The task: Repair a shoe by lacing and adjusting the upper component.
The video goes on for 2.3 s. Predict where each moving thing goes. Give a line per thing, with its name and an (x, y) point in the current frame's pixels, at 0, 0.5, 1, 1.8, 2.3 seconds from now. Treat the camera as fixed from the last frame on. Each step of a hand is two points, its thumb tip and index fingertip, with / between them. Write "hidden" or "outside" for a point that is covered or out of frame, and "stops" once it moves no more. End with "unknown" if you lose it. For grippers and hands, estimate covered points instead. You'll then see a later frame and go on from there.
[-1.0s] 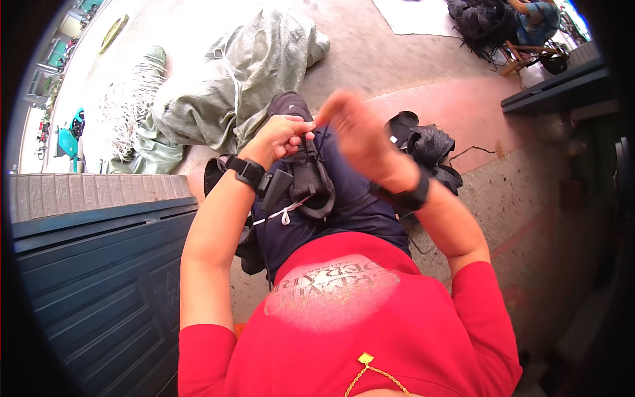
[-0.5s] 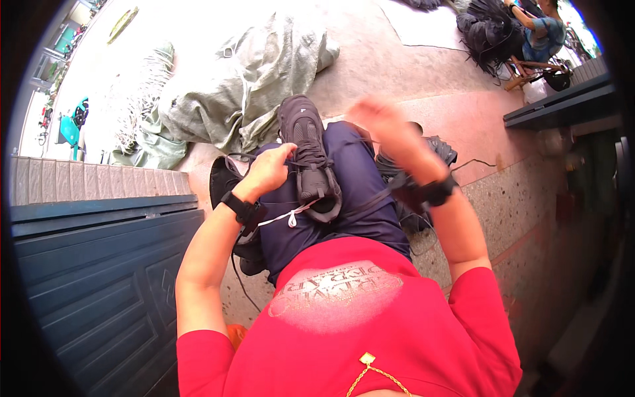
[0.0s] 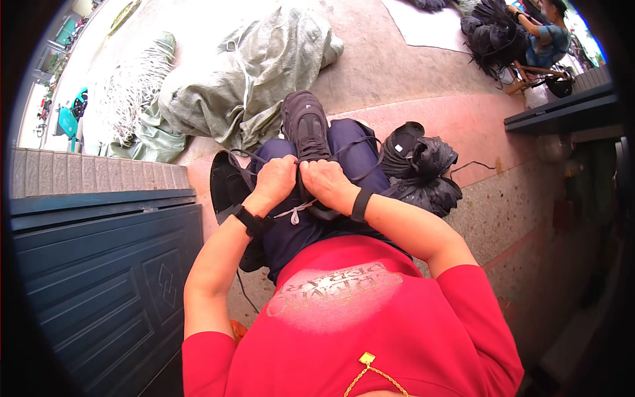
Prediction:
black sneaker with white tag string: (311, 149) (314, 156) (317, 164) (317, 156) (314, 156)
black shoelace: (314, 155) (385, 90) (375, 85) (315, 163) (315, 162)
left hand: (294, 165)/(293, 162) (302, 161)/(300, 158) (307, 136)/(312, 140) (291, 169)/(295, 173) (291, 179)/(289, 177)
right hand: (309, 177)/(312, 174) (545, 15)/(559, 52) outside (342, 163)/(344, 167) (334, 169)/(335, 169)

